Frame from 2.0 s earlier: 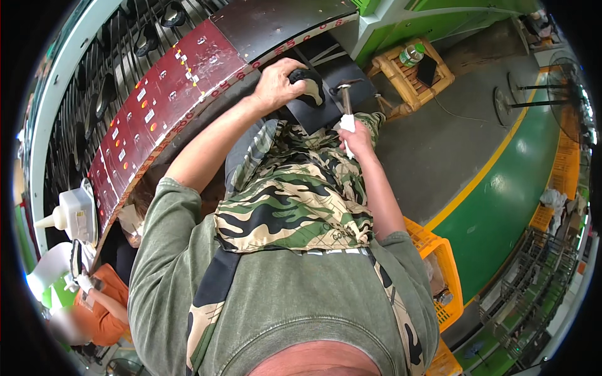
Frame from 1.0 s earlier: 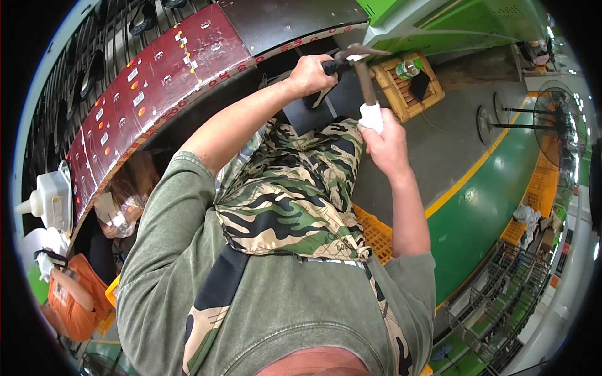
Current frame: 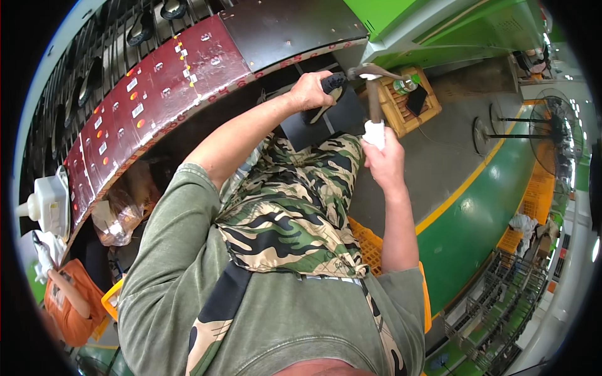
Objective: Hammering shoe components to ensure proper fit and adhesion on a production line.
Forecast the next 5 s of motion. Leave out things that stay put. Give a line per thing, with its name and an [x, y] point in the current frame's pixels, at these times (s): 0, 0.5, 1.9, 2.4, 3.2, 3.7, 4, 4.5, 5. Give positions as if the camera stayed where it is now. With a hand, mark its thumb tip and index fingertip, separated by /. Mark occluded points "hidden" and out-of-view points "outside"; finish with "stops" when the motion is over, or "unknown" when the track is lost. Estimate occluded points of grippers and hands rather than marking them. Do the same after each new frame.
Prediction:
claw hammer with white-wrapped handle: [374, 105] [366, 111] [315, 114] [323, 110] [323, 133] [369, 105] [325, 114] [357, 113] [325, 120]
black shoe with white sole: [328, 94] [322, 93] [284, 148] [285, 146] [276, 118] [287, 127] [287, 125] stops
left hand: [334, 101]/[336, 83] [319, 105]/[319, 86] [288, 134]/[293, 141] [290, 133]/[294, 139] [259, 127]/[262, 118] [274, 152]/[272, 146] [276, 149]/[273, 144] [279, 146]/[277, 144] [286, 142]/[285, 140]
right hand: [365, 140]/[372, 132] [354, 143]/[357, 137] [312, 136]/[318, 132] [311, 138]/[318, 131] [318, 156]/[327, 149] [347, 129]/[358, 125] [323, 141]/[333, 132] [334, 132]/[344, 127] [322, 147]/[330, 141]

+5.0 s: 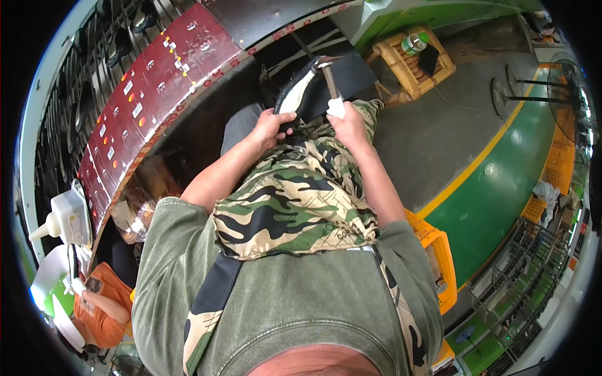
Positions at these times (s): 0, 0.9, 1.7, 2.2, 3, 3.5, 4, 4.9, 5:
claw hammer with white-wrapped handle: [332, 88] [362, 78] [339, 74] [327, 88] [357, 109] stops
black shoe with white sole: [296, 96] [302, 90] [300, 90] [294, 93] [296, 92] [197, 25] outside [160, 4] [160, 4]
dark brown rectangular board: [268, 16] [268, 16] [268, 16] [268, 16] [268, 16] [268, 16] [268, 16] outside outside
left hand: [294, 116]/[293, 114] [298, 112]/[296, 112] [296, 114]/[294, 114] [297, 117]/[295, 112] [288, 120]/[285, 113] [206, 70]/[217, 60] outside [240, 0]/outside [241, 5]/outside
right hand: [333, 116]/[341, 109] [340, 104]/[351, 97] [333, 103]/[344, 96] [328, 113]/[336, 103] [345, 125]/[348, 123] unknown

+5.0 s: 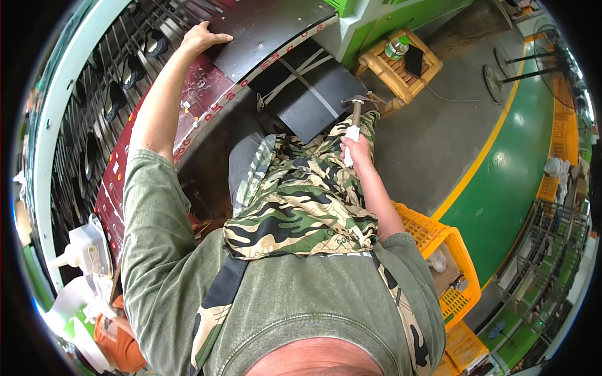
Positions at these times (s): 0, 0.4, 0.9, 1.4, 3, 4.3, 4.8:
claw hammer with white-wrapped handle: [356, 122] [346, 114] [349, 89] [383, 126] [361, 105] [291, 27] [294, 27]
dark brown rectangular board: [263, 30] [277, 47] [295, 59] [317, 109] [322, 79] [313, 93] [318, 82]
left hand: [231, 38]/[206, 22] [228, 71]/[204, 56] [245, 105]/[227, 85] [299, 131]/[297, 120] [295, 108]/[288, 103] [261, 129]/[259, 121] [261, 130]/[257, 121]
right hand: [343, 137]/[346, 136] [335, 130]/[338, 129] [331, 104]/[332, 98] [360, 141]/[369, 135] [343, 120]/[350, 115] [291, 28]/[294, 29] [326, 117]/[342, 101]

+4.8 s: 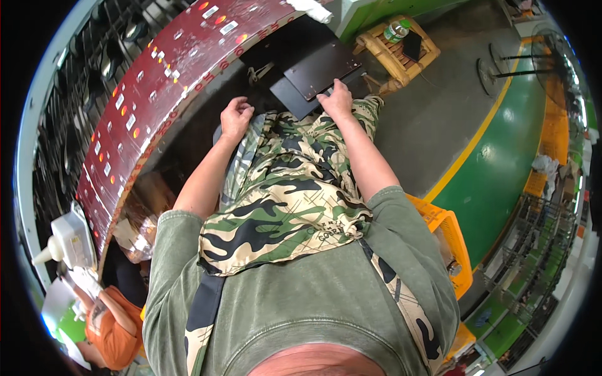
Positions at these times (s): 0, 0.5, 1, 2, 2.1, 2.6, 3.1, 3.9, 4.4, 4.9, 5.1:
left hand: [251, 108]/[247, 98] [236, 118]/[230, 104] [242, 115]/[237, 103] [244, 115]/[237, 105] [242, 115]/[237, 106] [250, 121]/[246, 112] [251, 121]/[248, 112] [250, 119]/[247, 113] [246, 119]/[243, 113] stops
right hand: [319, 95]/[336, 79] [310, 91]/[329, 69] [305, 89]/[324, 66] [308, 89]/[324, 66] [307, 89]/[323, 66] [316, 83]/[329, 60] [314, 82]/[318, 56] [312, 94]/[316, 72] unknown

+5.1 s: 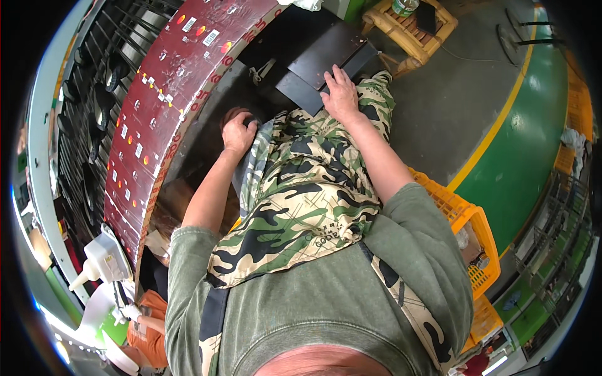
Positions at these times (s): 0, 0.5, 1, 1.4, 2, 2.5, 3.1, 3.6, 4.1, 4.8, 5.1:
claw hammer with white-wrapped handle: outside outside outside outside outside [411, 44] [372, 85] [367, 82] [372, 86] [359, 80] [354, 77]
dark brown rectangular board: [316, 49] [314, 48] [297, 66] [290, 78] [297, 99] [319, 91] [243, 8] outside outside outside outside
left hand: [253, 121]/[249, 115] [254, 123]/[248, 112] [286, 91]/[272, 94] [280, 116]/[275, 111] [257, 136]/[256, 125] [246, 123]/[250, 108] [173, 26]/[162, 25] [254, 56]/[217, 24] [234, 32]/[199, 10] [231, 29]/[212, 13] [248, 43]/[227, 15]
right hand: [324, 93]/[327, 73] [340, 49]/[354, 32] [327, 89]/[343, 69] [359, 58]/[363, 53] outside [379, 66]/[384, 64] [359, 106]/[362, 102] [358, 107]/[360, 104] [361, 109]/[363, 108] [354, 102]/[358, 101] [350, 100]/[356, 99]

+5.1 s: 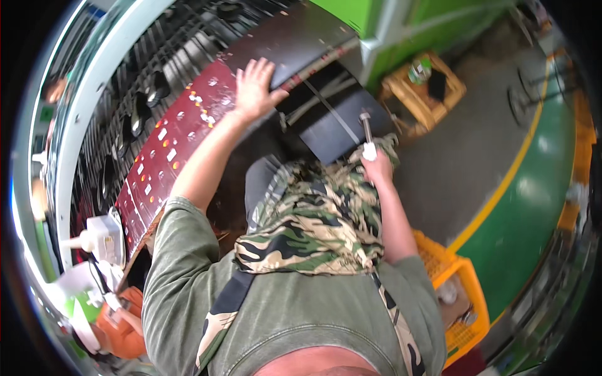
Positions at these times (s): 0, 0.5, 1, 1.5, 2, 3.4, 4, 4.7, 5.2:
black shoe with white sole: [229, 11] [229, 11] [223, 16] [224, 55] [302, 143] [301, 169] [310, 164] [306, 161] [300, 166]
left hand: [284, 92]/[270, 63] [222, 21]/[224, 29] [233, 17]/[231, 16] [222, 85]/[232, 64] [280, 134]/[283, 121] [289, 145]/[298, 144] [296, 142]/[306, 138] [294, 140]/[304, 136] [290, 140]/[297, 139]
right hand: [362, 158]/[368, 157] [367, 161]/[370, 161] [367, 162]/[371, 162] [366, 159]/[369, 158] [366, 159]/[370, 156] [370, 161]/[374, 160] [372, 162]/[376, 160] [361, 162]/[365, 154] [350, 154]/[354, 146]

